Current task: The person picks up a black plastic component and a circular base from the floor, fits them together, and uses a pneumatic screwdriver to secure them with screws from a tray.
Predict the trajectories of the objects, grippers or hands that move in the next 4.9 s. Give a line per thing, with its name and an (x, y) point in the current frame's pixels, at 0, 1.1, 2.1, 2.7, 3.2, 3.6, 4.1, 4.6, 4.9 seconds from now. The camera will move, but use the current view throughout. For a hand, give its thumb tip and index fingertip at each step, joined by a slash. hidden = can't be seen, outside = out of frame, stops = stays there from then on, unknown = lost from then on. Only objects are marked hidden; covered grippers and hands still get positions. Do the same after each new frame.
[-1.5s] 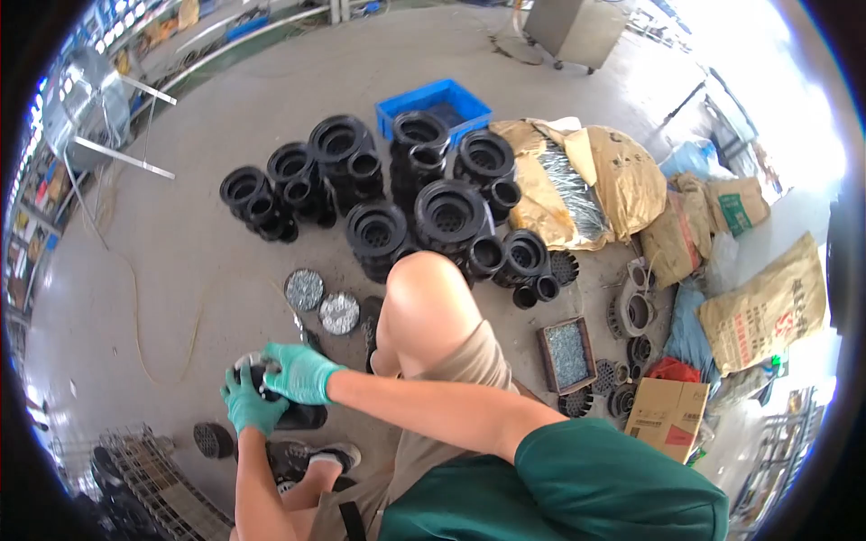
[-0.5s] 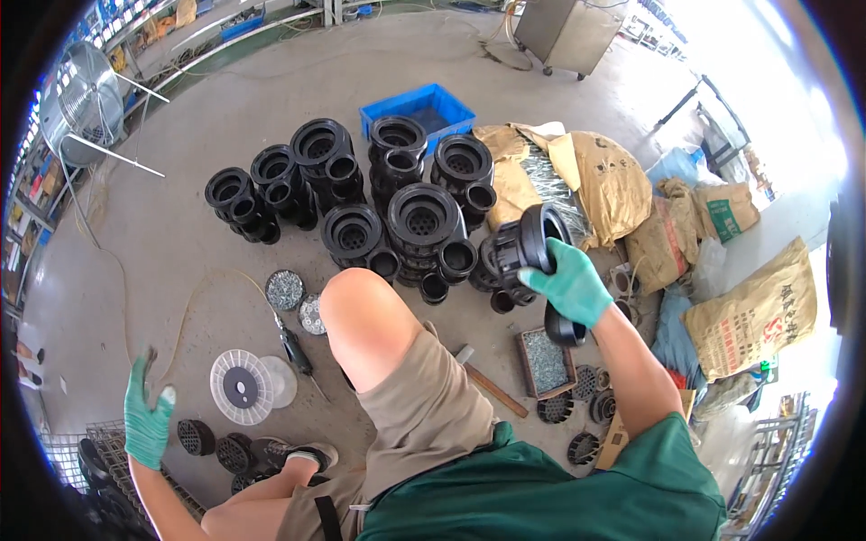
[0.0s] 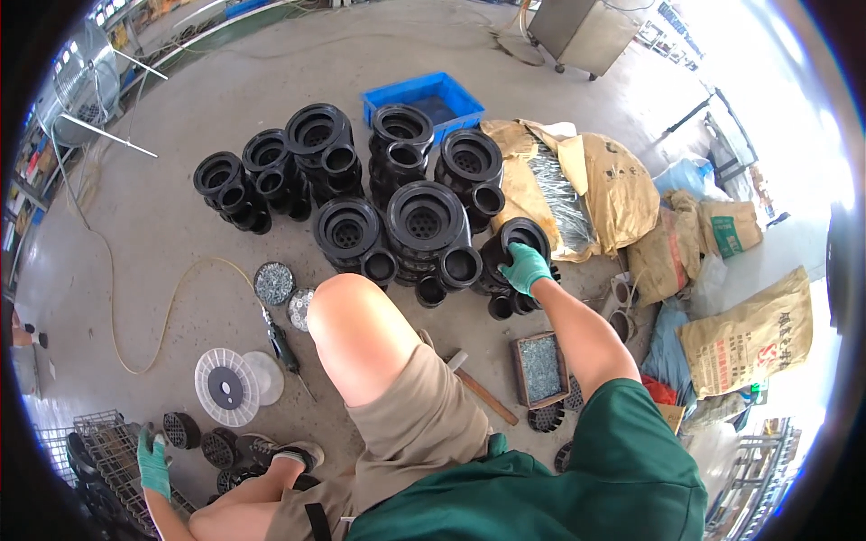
assembled black pump housing: (517, 254) (512, 254) (505, 274) stops
left hand: (160, 435)/(150, 421) (182, 443)/(170, 426) (181, 457)/(173, 444) (171, 506)/(160, 500) outside outside outside unknown
right hand: (504, 266)/(512, 252) (506, 274)/(509, 259) (518, 170)/(512, 174) (231, 314)/(224, 308) (247, 318)/(243, 307) (276, 289)/(276, 279) (296, 276)/(297, 267) (283, 282)/(284, 273) (269, 290)/(270, 278)

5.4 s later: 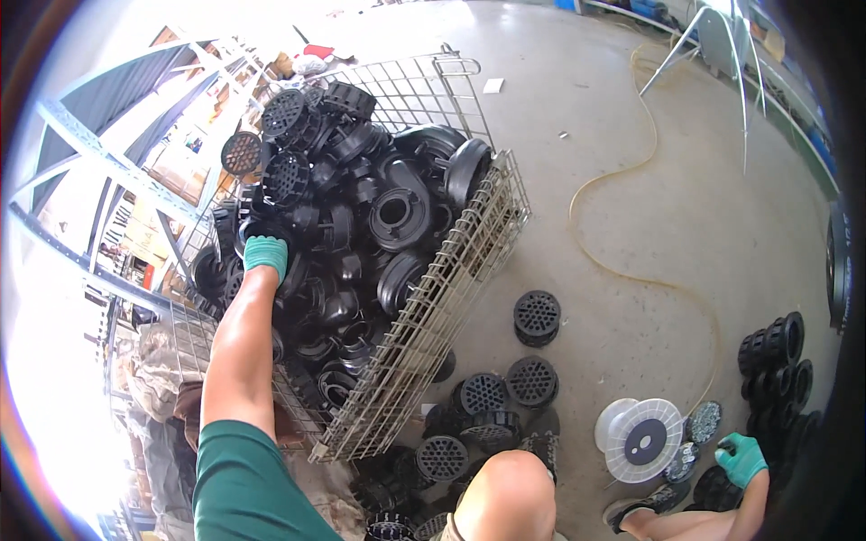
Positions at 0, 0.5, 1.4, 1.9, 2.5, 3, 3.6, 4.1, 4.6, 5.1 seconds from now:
black plastic pump casing with spout: (264, 237) (269, 305) outside (629, 498) (655, 439) (656, 432) (634, 489) stops
black perforated circular base: hidden hidden hidden hidden (468, 493) (469, 489) (469, 485) (407, 504) (678, 530) (669, 455)
left hand: (281, 255)/(280, 249) (299, 312)/(286, 304) outside/(694, 536) (683, 448)/(683, 416) (429, 502)/(429, 495) (485, 501)/(479, 494) (497, 492)/(484, 487) (402, 503)/(406, 484) outside/(669, 482) (654, 427)/(657, 426)
right hand: (720, 457)/(725, 447) (720, 463)/(726, 449) outside/(695, 508) (624, 521)/(614, 497) (660, 457)/(645, 449) (663, 454)/(653, 449) (685, 478)/(686, 467) (685, 490)/(686, 478) (701, 506)/(704, 475) (683, 451)/(688, 428)

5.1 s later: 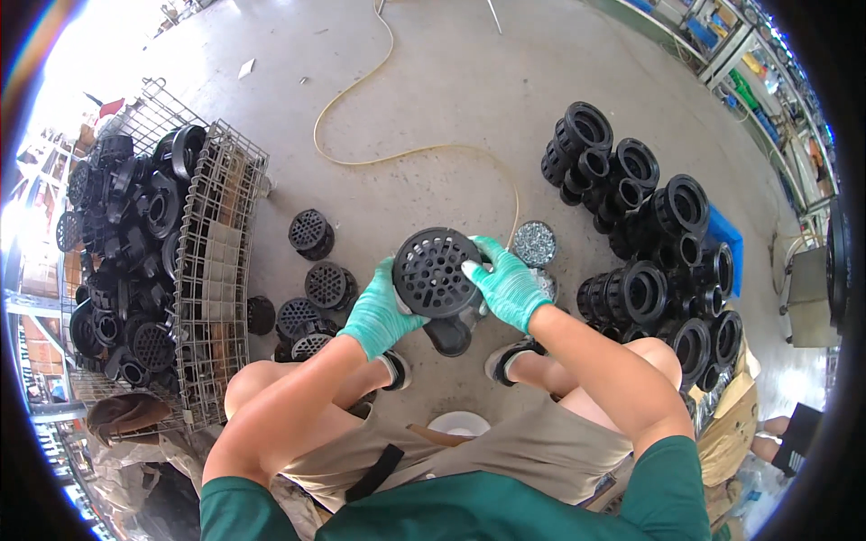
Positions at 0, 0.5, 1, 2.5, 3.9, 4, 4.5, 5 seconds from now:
left hand: (405, 255)/(420, 256) (432, 321)/(414, 280) (432, 327)/(413, 281) (439, 305)/(411, 260) (448, 341)/(451, 299) (453, 338)/(456, 298) (464, 330)/(464, 298) (463, 334)/(466, 299)
right hand: (468, 265)/(469, 245) (464, 263)/(469, 242) (469, 261)/(467, 239) (477, 262)/(468, 236) (530, 255)/(532, 235) (527, 256)/(530, 236) (530, 256)/(530, 248) (546, 245)/(544, 237)

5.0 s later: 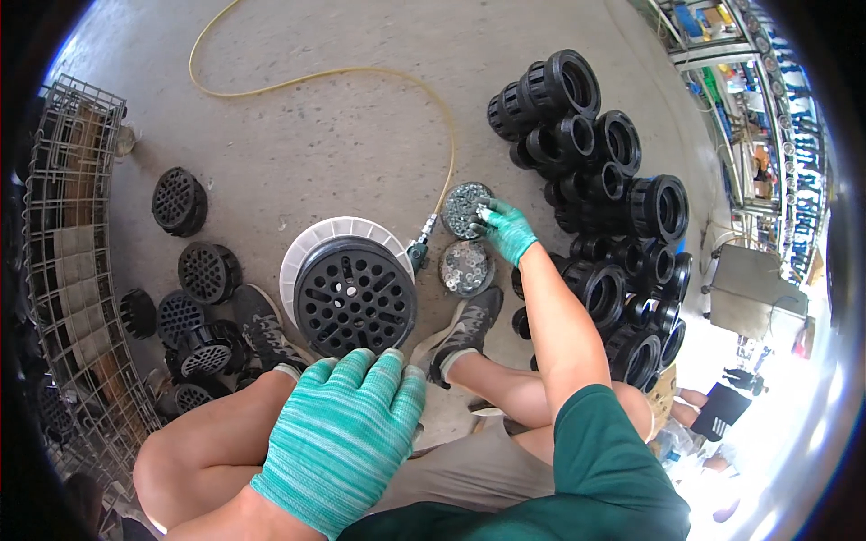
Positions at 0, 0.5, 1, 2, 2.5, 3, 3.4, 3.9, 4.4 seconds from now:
handful of screws: (483, 212) (497, 213) (458, 423) (378, 371) (375, 363) (378, 362) (401, 367) (425, 385) (376, 367)
handful of metal washers: hidden hidden hidden hidden hidden hidden (467, 262) (416, 408) (375, 398)
left hand: (411, 425)/(410, 371) (464, 410)/(442, 346) (417, 344)/(494, 361) (375, 383)/(386, 343) (347, 351)/(381, 342) (350, 349)/(383, 337) (384, 344)/(420, 330) (379, 339)/(451, 345) (340, 346)/(393, 335)
right hand: (483, 211)/(481, 199) (507, 212)/(496, 200) (505, 445)/(471, 417) (465, 274)/(466, 257) (455, 280)/(451, 266) (463, 272)/(464, 267) (477, 274)/(469, 266) (493, 393)/(465, 371) (465, 283)/(467, 269)

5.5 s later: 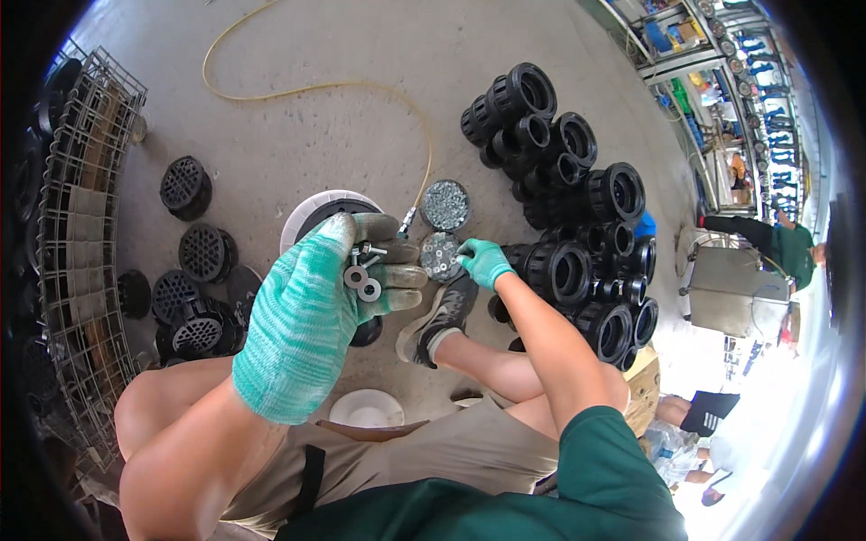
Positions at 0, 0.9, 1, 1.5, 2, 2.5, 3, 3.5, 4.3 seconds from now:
handful of metal washers: (361, 283) (358, 355) (356, 360) hidden hidden hidden hidden hidden hidden
single metal washer: (459, 258) (417, 293) (414, 305) (396, 317) (393, 310) (418, 307) (413, 317) (350, 286) (270, 196)
single metal screw: hidden (381, 304) (387, 310) (385, 327) (387, 315) (418, 306) (413, 317) (350, 286) (269, 194)
left hand: (338, 210)/(386, 228) (369, 303)/(393, 285) (369, 305)/(391, 292) (376, 306)/(391, 316) (375, 310)/(386, 318) (370, 316)/(405, 304) (390, 336)/(409, 298) (331, 283)/(348, 260) (252, 187)/(284, 163)
right hand: (457, 258)/(459, 252) (430, 309)/(429, 288) (427, 319)/(420, 297) (402, 328)/(410, 299) (398, 330)/(408, 300) (432, 311)/(429, 297) (425, 309)/(416, 295) (434, 229)/(433, 235) (401, 243)/(403, 249)

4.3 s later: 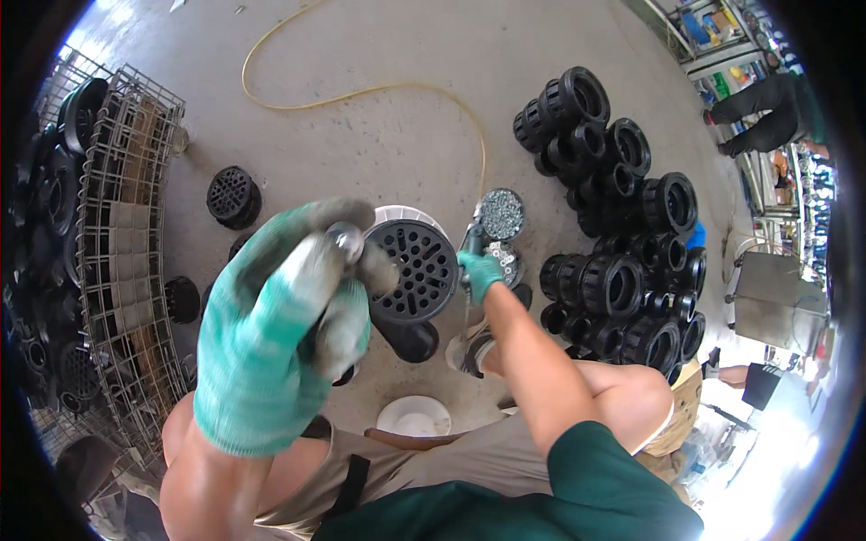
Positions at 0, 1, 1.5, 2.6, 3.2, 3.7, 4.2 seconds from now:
single metal washer: (345, 243) (415, 273) (406, 265) hidden hidden hidden hidden
single metal screw: (344, 241) (417, 271) (407, 263) hidden hidden hidden hidden
pneumatic screwdriver: (474, 250) (737, 270) (725, 322) (741, 471) (688, 456) outside outside
left hand: (328, 238)/(357, 204) (412, 274)/(419, 258) (405, 266)/(417, 250) (439, 275)/(433, 260) stops
right hand: (462, 252)/(464, 258) (668, 157)/(666, 125) (644, 153)/(633, 142) (561, 213)/(574, 195) (489, 268)/(502, 232) (465, 278)/(473, 254) (464, 276)/(470, 252)

